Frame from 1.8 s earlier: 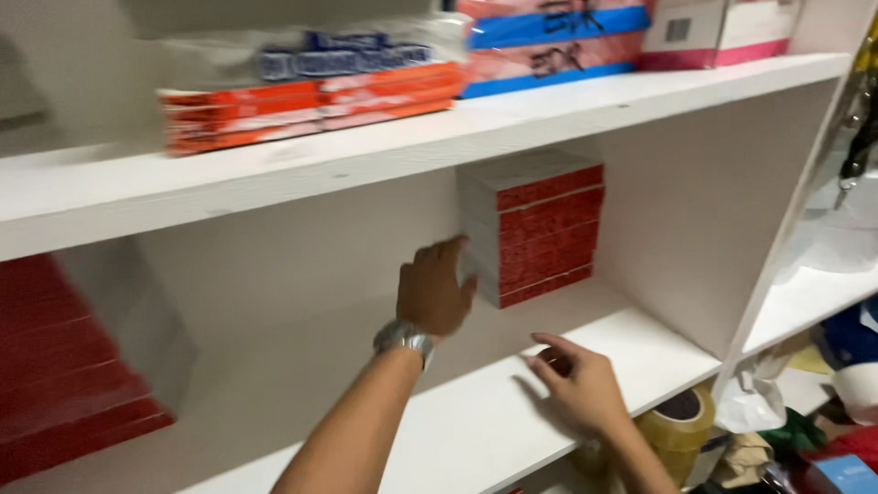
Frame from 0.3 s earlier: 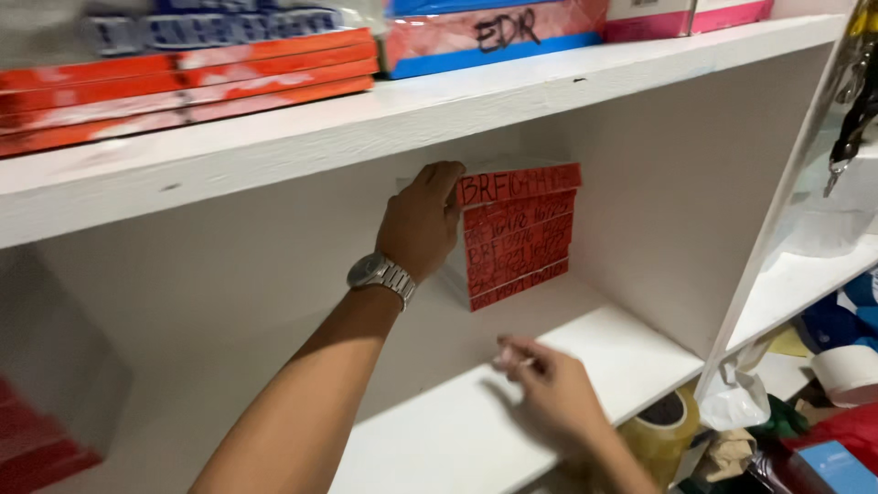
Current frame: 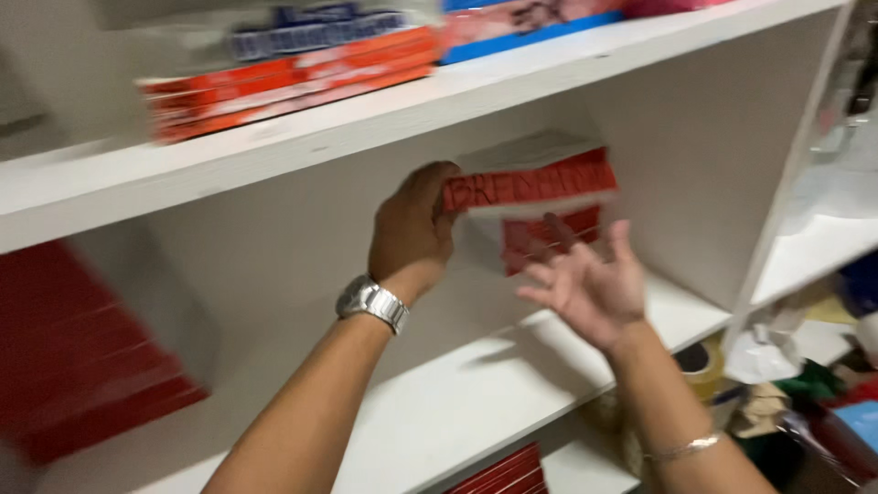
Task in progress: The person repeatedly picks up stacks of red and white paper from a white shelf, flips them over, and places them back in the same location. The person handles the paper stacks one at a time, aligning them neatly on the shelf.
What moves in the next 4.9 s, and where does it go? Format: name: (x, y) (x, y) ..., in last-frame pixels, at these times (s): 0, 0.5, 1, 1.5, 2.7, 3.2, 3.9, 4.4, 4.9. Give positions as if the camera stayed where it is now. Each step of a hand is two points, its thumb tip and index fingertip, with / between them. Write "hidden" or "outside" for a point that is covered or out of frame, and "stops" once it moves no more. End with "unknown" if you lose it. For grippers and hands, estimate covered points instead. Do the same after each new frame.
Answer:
red-spined paper pad (BRF 10494-10742): (527, 172) (432, 316) (205, 352) (125, 350) (64, 378) (79, 374) (93, 376) stops
left hand: (446, 202)/(457, 164) (344, 366)/(373, 336) (121, 450)/(66, 434) (145, 436)/(48, 439) (130, 445)/(35, 427) (119, 454)/(35, 419) (131, 444)/(42, 418) (161, 425)/(42, 423) (436, 351)/(399, 283)
right hand: (613, 213)/(535, 218) (554, 267)/(499, 286) (279, 343)/(281, 333) (164, 333)/(205, 327) (90, 359)/(147, 316) (101, 357)/(142, 325) (95, 364)/(150, 331) (396, 342)/(390, 300) (673, 298)/(680, 272)

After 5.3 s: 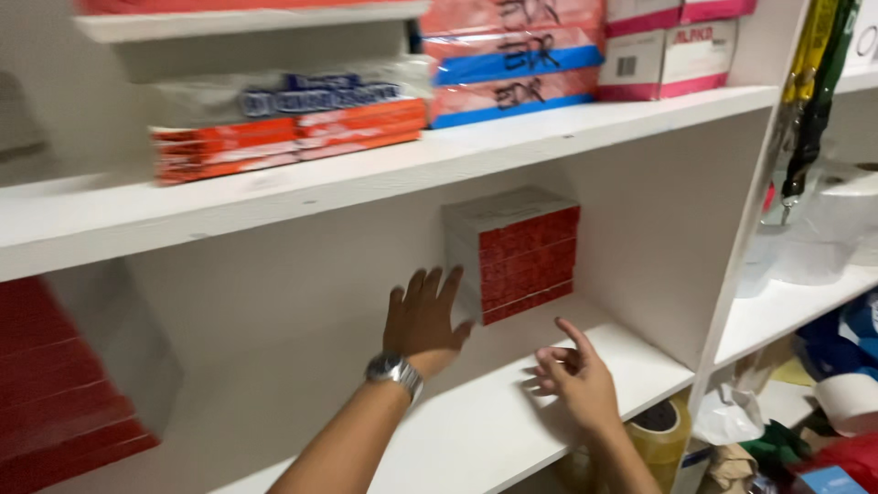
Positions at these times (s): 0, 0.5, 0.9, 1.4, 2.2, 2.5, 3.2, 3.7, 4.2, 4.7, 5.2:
red-spined paper pad (BRF 9997-10246): (513, 220) (513, 220) (517, 208) (510, 234) (384, 315) (144, 409) outside outside outside outside outside
left hand: (470, 323)/(460, 268) (485, 238)/(494, 205) (487, 233)/(483, 233) (471, 270)/(459, 257) (314, 346)/(319, 335) (61, 448)/(65, 427) outside outside outside outside outside
right hand: (539, 354)/(559, 321) (549, 345)/(548, 327) (548, 344)/(547, 328) (573, 297)/(535, 308) (473, 315)/(473, 312) (301, 389)/(284, 383) outside outside outside outside outside

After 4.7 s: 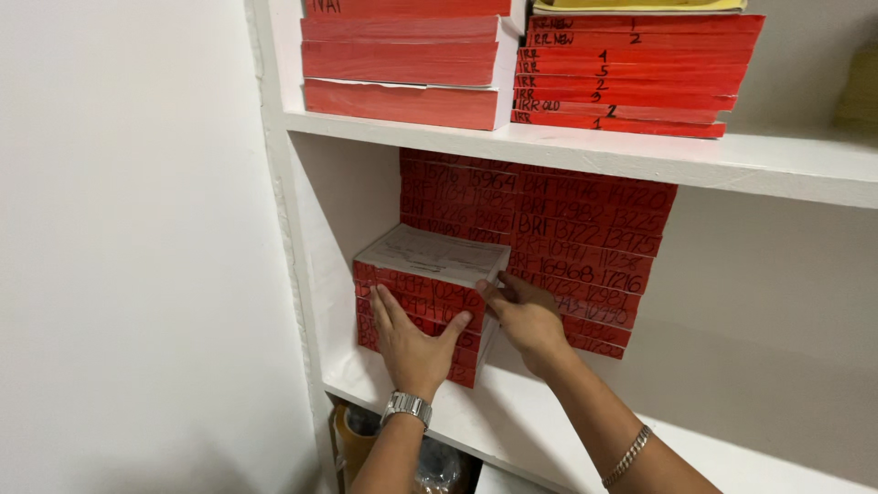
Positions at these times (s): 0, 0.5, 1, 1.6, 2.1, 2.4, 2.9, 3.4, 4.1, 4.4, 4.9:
red-spined paper pad (BRF 9997-10246): (432, 263) (433, 266) (447, 303) stops
red-spined paper pad (BRF 16478-16725): outside outside outside outside outside outside outside outside outside outside (807, 391)
left hand: (469, 313)/(378, 284) (469, 316)/(379, 284) (473, 343)/(459, 324) (765, 431)/(763, 407) outside outside outside outside outside outside (636, 418)/(669, 406)
right hand: (474, 279)/(495, 278) (472, 295)/(497, 271) (587, 370)/(586, 344) outside outside outside outside outside outside outside outside

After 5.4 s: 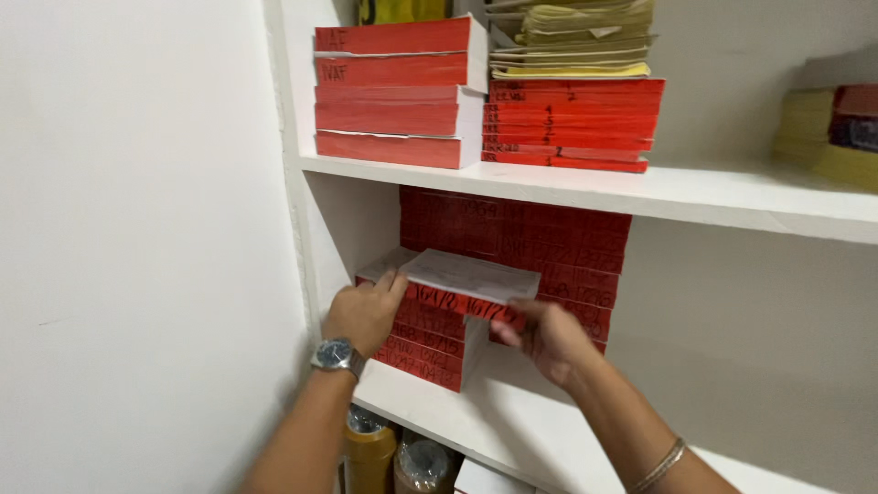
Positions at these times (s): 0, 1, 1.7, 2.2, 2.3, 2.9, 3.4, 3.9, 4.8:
red-spined paper pad (BRF 16478-16725): (464, 284) (416, 263) (434, 284) stops
left hand: (388, 295)/(402, 280) (420, 316)/(416, 271) (419, 314)/(409, 273) (623, 365)/(629, 333) (697, 390)/(706, 357) outside outside outside outside
right hand: (506, 300)/(509, 310) (447, 275)/(473, 283) (506, 322)/(527, 310) outside outside outside outside outside outside

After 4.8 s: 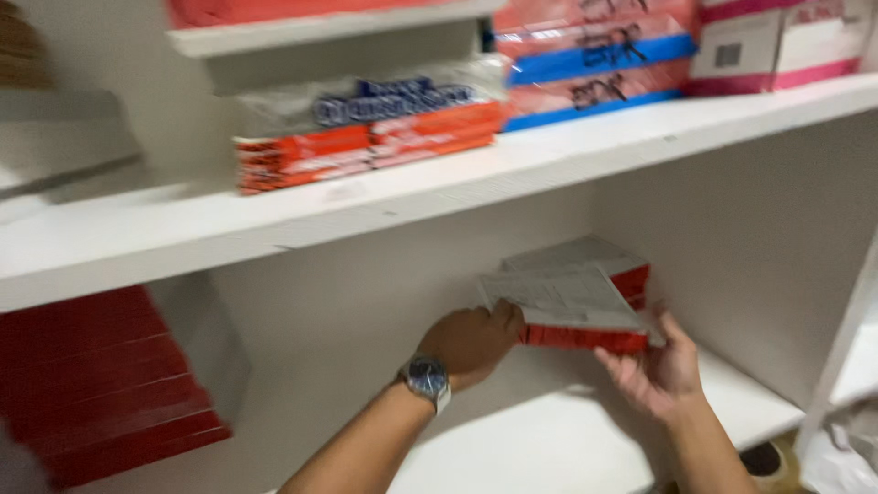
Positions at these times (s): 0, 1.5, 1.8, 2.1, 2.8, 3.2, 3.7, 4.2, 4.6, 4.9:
red-spined paper pad (BRF 13976-14223): (565, 307) outside outside outside outside outside stops
left hand: (499, 338)/(514, 312) outside outside outside outside outside outside (249, 452)/(242, 401) (488, 397)/(481, 355) (538, 360)/(534, 314)
right hand: (659, 303)/(612, 304) outside outside outside outside outside (209, 485)/(201, 421) (563, 395)/(571, 349) (600, 402)/(607, 361) (596, 394)/(611, 355)

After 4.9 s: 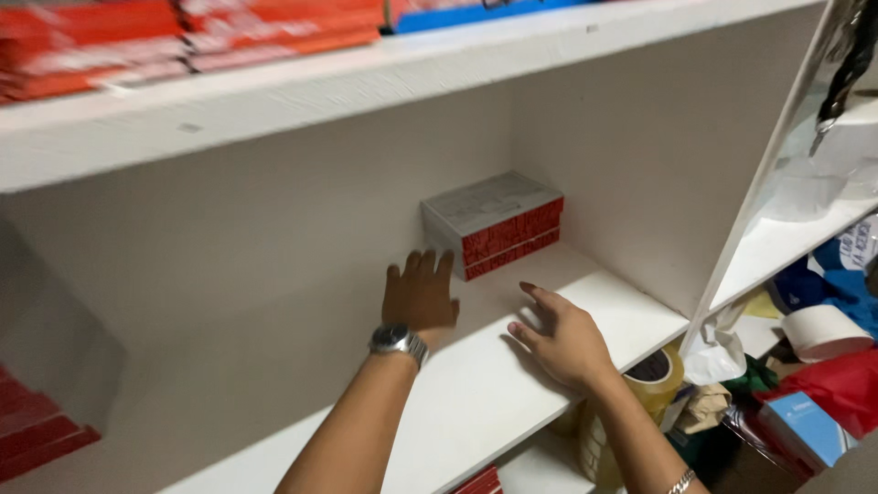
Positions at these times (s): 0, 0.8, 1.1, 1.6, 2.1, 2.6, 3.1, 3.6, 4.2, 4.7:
red-spined paper pad (BRF 16231-16477): (494, 211) (493, 200) (490, 204) (475, 261) (352, 303) outside hidden hidden outside outside
left hand: (455, 301)/(449, 254) (475, 235)/(465, 220) (470, 239)/(464, 244) (427, 316)/(411, 289) (283, 366)/(257, 355) outside unknown
right hand: (512, 328)/(525, 287) (511, 311)/(527, 283) (511, 312)/(525, 284) (566, 232)/(514, 251) (439, 304)/(453, 308) (44, 436)/(37, 430) outside outside outside outside

